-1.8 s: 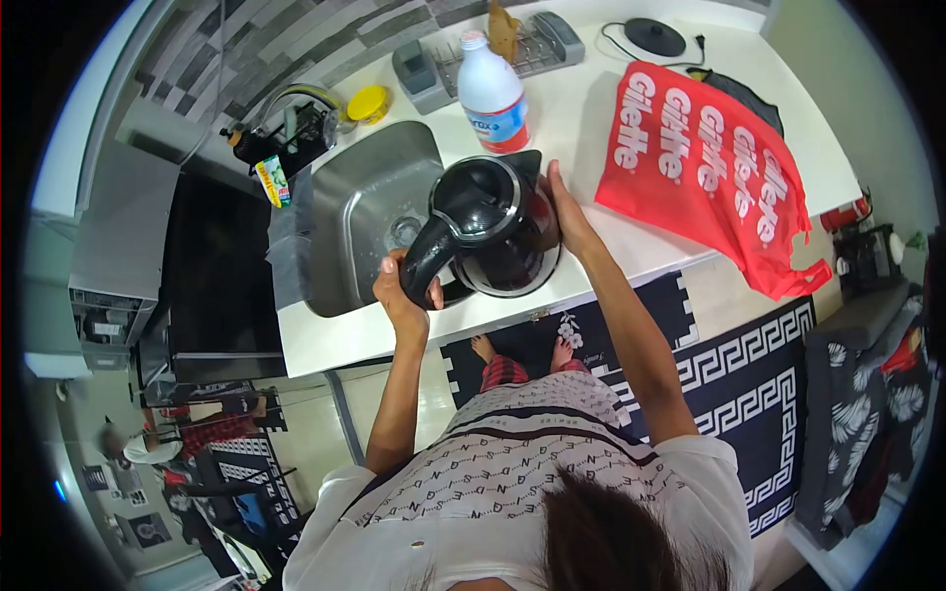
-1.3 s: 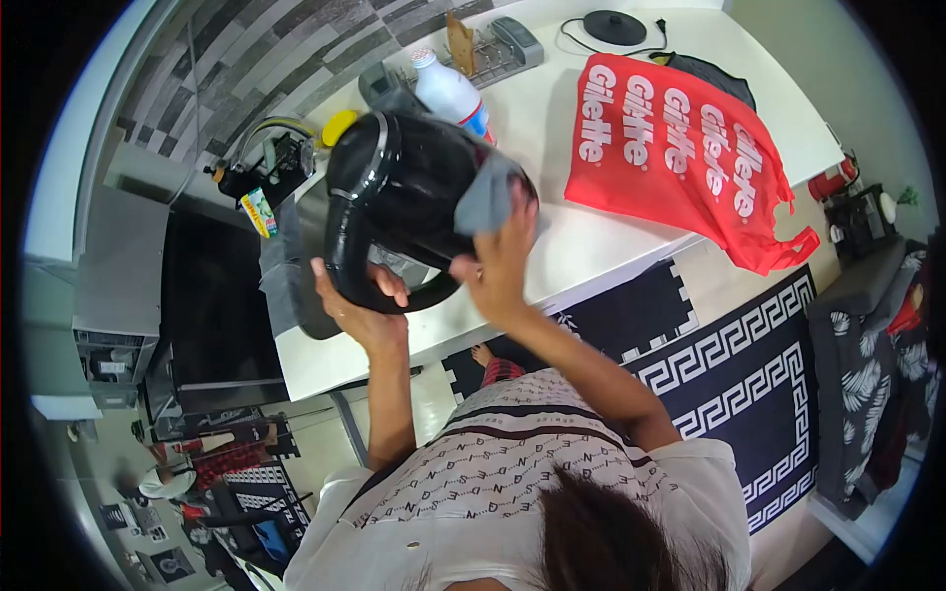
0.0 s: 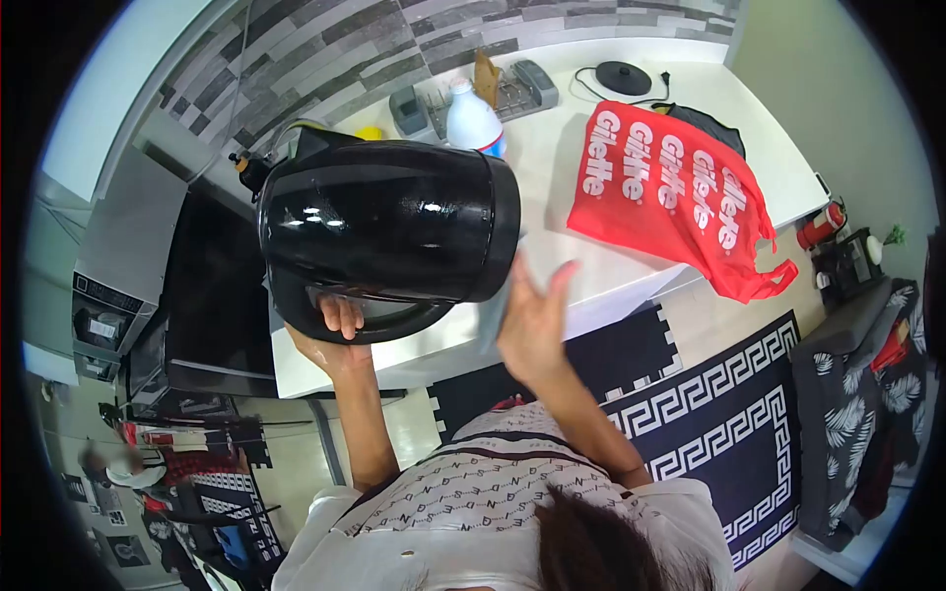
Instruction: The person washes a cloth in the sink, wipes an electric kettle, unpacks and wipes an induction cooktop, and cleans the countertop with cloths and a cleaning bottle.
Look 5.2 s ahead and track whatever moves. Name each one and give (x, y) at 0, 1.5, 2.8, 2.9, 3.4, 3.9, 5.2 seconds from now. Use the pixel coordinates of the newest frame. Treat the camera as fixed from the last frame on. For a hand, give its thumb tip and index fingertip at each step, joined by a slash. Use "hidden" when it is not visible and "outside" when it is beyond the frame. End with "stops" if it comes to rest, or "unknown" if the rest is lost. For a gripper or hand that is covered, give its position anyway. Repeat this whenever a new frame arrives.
black electric kettle: (392, 229) (463, 225) (423, 237) (419, 243) (427, 279) (430, 232) (776, 143)
small gray cloth: (497, 303) (483, 256) (528, 255) (496, 259) (532, 272) (461, 360) (498, 257)
left hand: (294, 297)/(317, 298) (413, 247)/(457, 233) (428, 255)/(448, 250) (390, 255)/(415, 269) (289, 281)/(332, 321) (292, 270)/(329, 294) (825, 230)/(807, 196)
right hand: (563, 260)/(500, 230) (454, 299)/(453, 259) (506, 201)/(495, 219) (465, 213)/(494, 183) (478, 182)/(445, 190) (449, 292)/(420, 287) (827, 200)/(826, 177)

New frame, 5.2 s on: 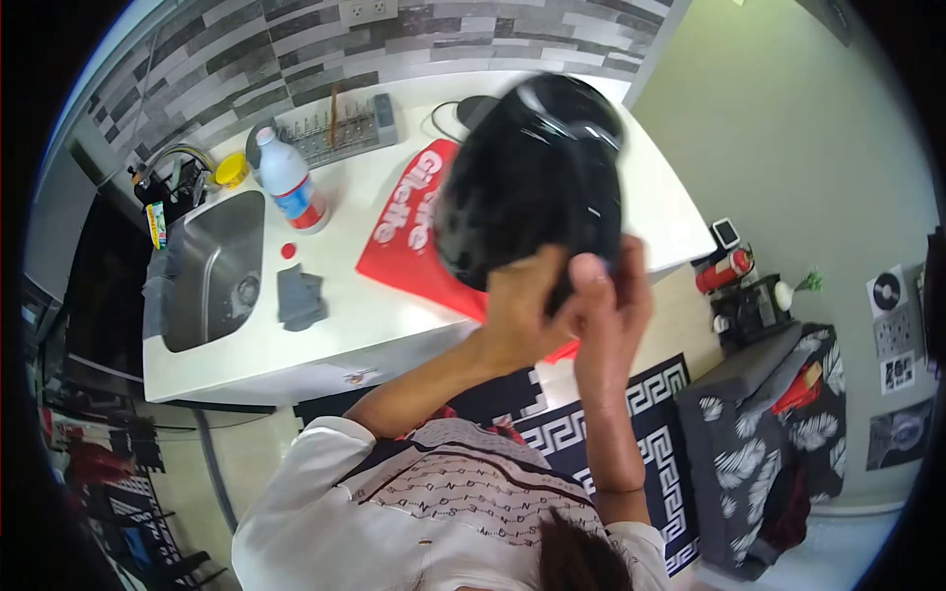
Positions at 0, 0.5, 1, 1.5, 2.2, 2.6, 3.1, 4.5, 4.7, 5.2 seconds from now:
black electric kettle: (532, 185) (586, 85) (503, 78) (496, 80) (481, 84) (447, 91) (437, 88) stops
red Gillette bag: (417, 229) (417, 229) (417, 229) (417, 229) (417, 229) (417, 229) (417, 229) (495, 209) (486, 215) (490, 199)
dark gray and yellow cloth: (564, 168) (564, 168) (564, 168) (564, 168) (564, 168) (564, 168) (593, 172) (593, 134) (613, 194) (640, 222)
left hand: (595, 299)/(567, 253) (646, 137)/(635, 106) (558, 165)/(546, 156) (559, 131)/(548, 126) (502, 65)/(515, 38) (466, 67)/(486, 38) (526, 102)/(531, 62) (540, 95)/(535, 93) (536, 100)/(511, 82) (602, 231)/(609, 209)
right hand: (572, 260)/(603, 225) (641, 96)/(640, 79) (540, 63)/(531, 49) (541, 70)/(526, 56) (503, 109)/(501, 106) (480, 109)/(473, 107) (584, 187)/(573, 163) (577, 130)/(572, 121) (600, 202)/(588, 195) (621, 216)/(619, 198)

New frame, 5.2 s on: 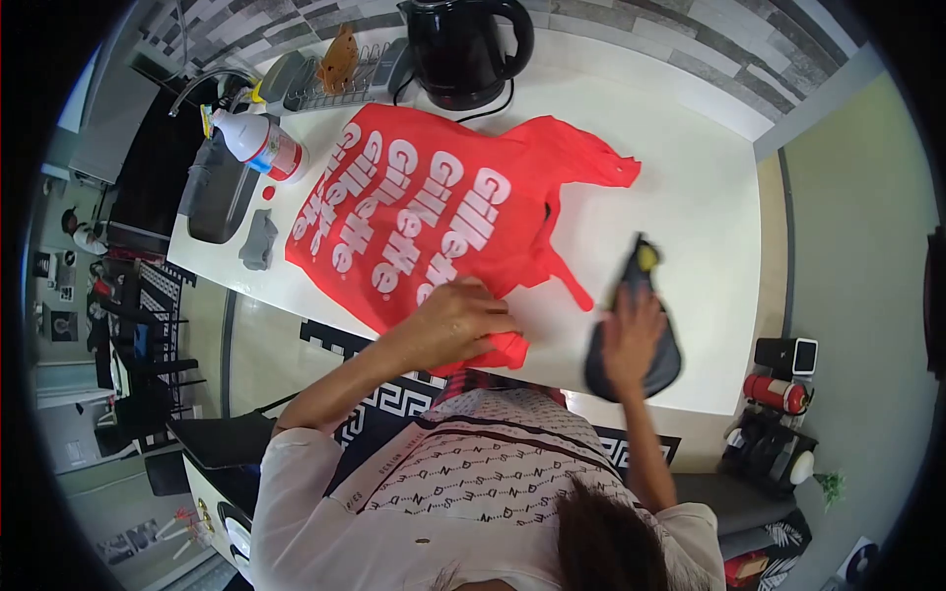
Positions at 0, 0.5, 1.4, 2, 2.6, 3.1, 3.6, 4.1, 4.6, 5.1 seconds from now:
red Gillette bag: (429, 219) (443, 228) (406, 233) (460, 246) (466, 231) (426, 287) (431, 278) (325, 210) (214, 306) (218, 394)
dark gray and yellow cloth: (633, 337) (557, 347) (557, 347) (557, 347) (557, 347) (557, 347) (557, 347) (542, 330) (461, 230) (448, 216)
black induction cooktop: hidden hidden (554, 292) (639, 288) (645, 300) (691, 242) (691, 230) stops
left hand: (487, 351)/(519, 327) (319, 195)/(316, 193) (259, 176)/(265, 190) (325, 190)/(310, 183) (613, 124)/(602, 117) (358, 138)/(352, 141) (461, 299)/(467, 277) (184, 187)/(213, 160) (101, 339)/(111, 315) (124, 382)/(128, 367)
right hand: (608, 315)/(627, 288) (512, 299)/(510, 285) (573, 339)/(567, 329) (659, 383)/(664, 361) (644, 406)/(641, 398) (690, 330)/(701, 320) (624, 382)/(617, 378) (509, 312)/(554, 287) (425, 213)/(470, 187) (253, 387)/(248, 377)

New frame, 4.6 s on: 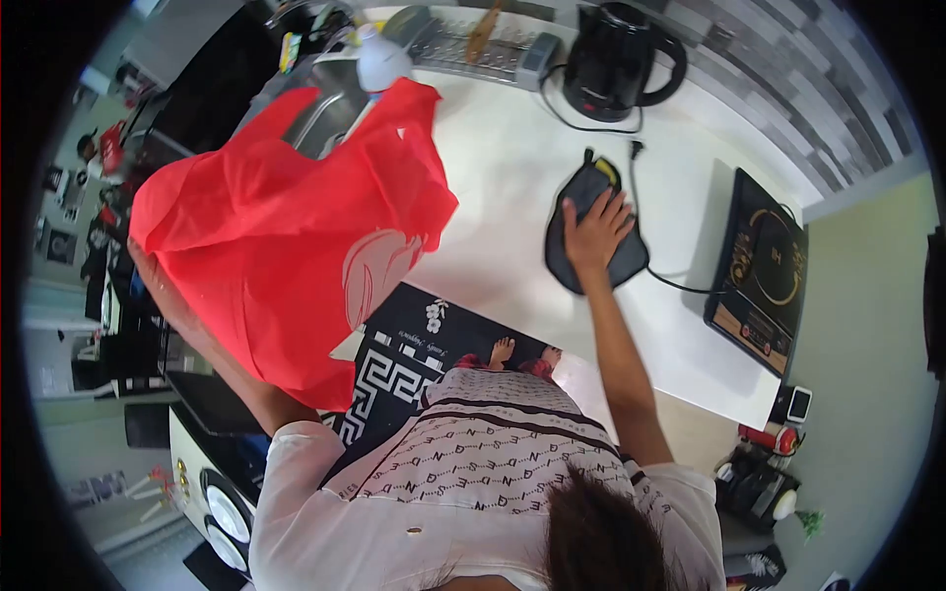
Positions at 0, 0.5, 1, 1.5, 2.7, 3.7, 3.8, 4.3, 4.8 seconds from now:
red Gillette bag: (288, 244) (234, 371) (382, 455) (420, 436) (279, 535) (271, 557) (274, 550) (316, 508) (267, 486)
left hand: (142, 236)/(168, 206) (158, 311)/(169, 290) (270, 410)/(269, 404) (284, 490)/(272, 456) (299, 527)/(295, 490) (305, 532)/(278, 524) (316, 534)/(289, 528) (329, 538)/(314, 528) (227, 463)/(222, 465)
right hand: (569, 205)/(613, 193) (357, 348)/(342, 335) (534, 330)/(528, 291) (542, 351)/(533, 319) (340, 475)/(325, 444) (299, 502)/(288, 490) (307, 510)/(293, 502) (316, 537)/(311, 532) (387, 452)/(387, 440)

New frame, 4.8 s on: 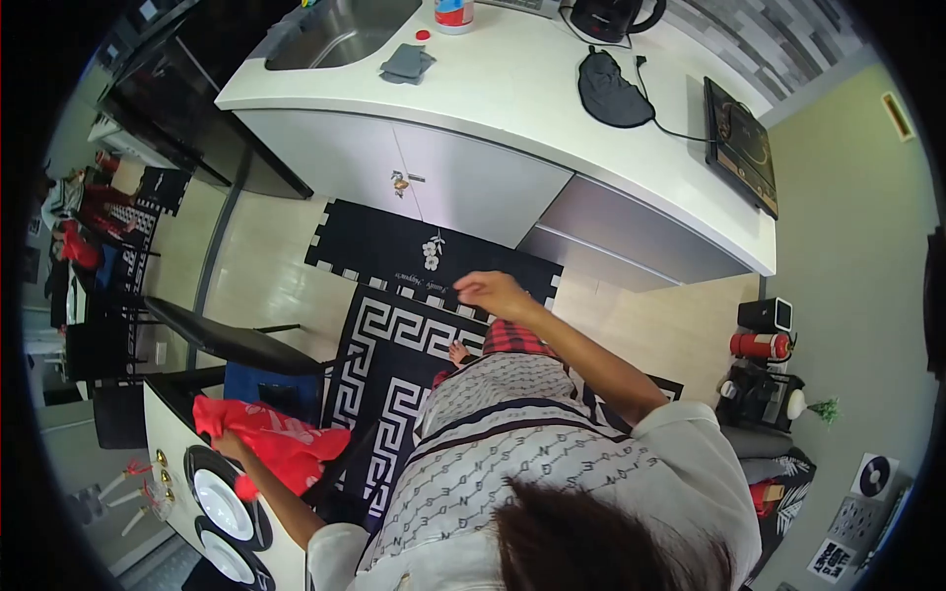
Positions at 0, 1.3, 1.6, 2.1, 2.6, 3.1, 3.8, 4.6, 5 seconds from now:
red Gillette bag: (273, 440) (234, 392) (248, 373) (302, 274) (488, 80) hidden hidden hidden hidden
dark gray and yellow cloth: (610, 92) (635, 143) (636, 145) (677, 135) (665, 70) (675, 156) (732, 148) (756, 155) (766, 173)
black induction cooktop: (741, 146) (741, 146) (741, 146) (741, 146) (741, 146) (741, 146) (741, 146) (716, 165) (706, 181)
left hand: (219, 418)/(212, 425) (178, 385)/(165, 389) (201, 349)/(186, 352) (284, 255)/(260, 254) (511, 78)/(500, 66) (649, 94)/(651, 90) (665, 90)/(675, 74) (718, 116)/(701, 103) (697, 66)/(690, 68)
right hand: (462, 300)/(459, 289) (607, 125)/(624, 113) (615, 127)/(630, 115) (663, 105)/(683, 105) (648, 46)/(661, 46) (666, 141)/(667, 128) (721, 137)/(735, 129) (748, 133)/(760, 132) (761, 152)/(770, 148)

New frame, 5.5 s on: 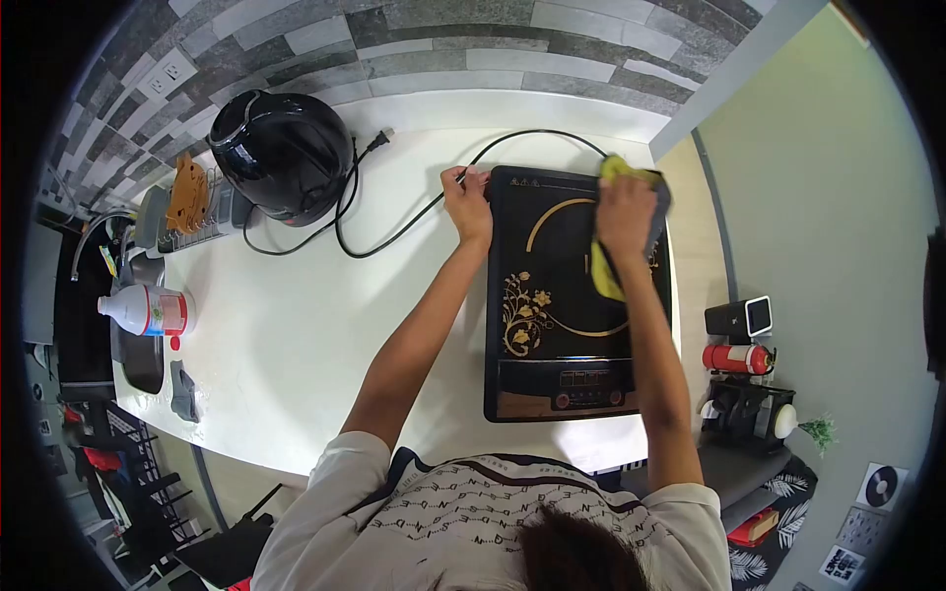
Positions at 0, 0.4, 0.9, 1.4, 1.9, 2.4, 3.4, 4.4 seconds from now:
dark gray and yellow cloth: (627, 219) (517, 240) (508, 272) (538, 415) (667, 377) (658, 399) (671, 350) (439, 163)
black induction cooktop: (573, 293) (573, 293) (573, 293) (576, 298) (568, 300) (542, 321) (553, 327) (553, 327)
left hand: (472, 163)/(469, 166) (468, 164)/(475, 171) (508, 188)/(469, 169) (531, 183)/(482, 174) (549, 200)/(484, 175) (531, 209)/(478, 177) (429, 172)/(434, 176) (343, 342)/(330, 309)
right hand: (604, 184)/(619, 180) (488, 209)/(496, 184) (471, 249)/(478, 213) (515, 439)/(515, 407) (682, 364)/(692, 353) (660, 390)/(673, 373) (657, 340)/(653, 311) (419, 170)/(418, 143)

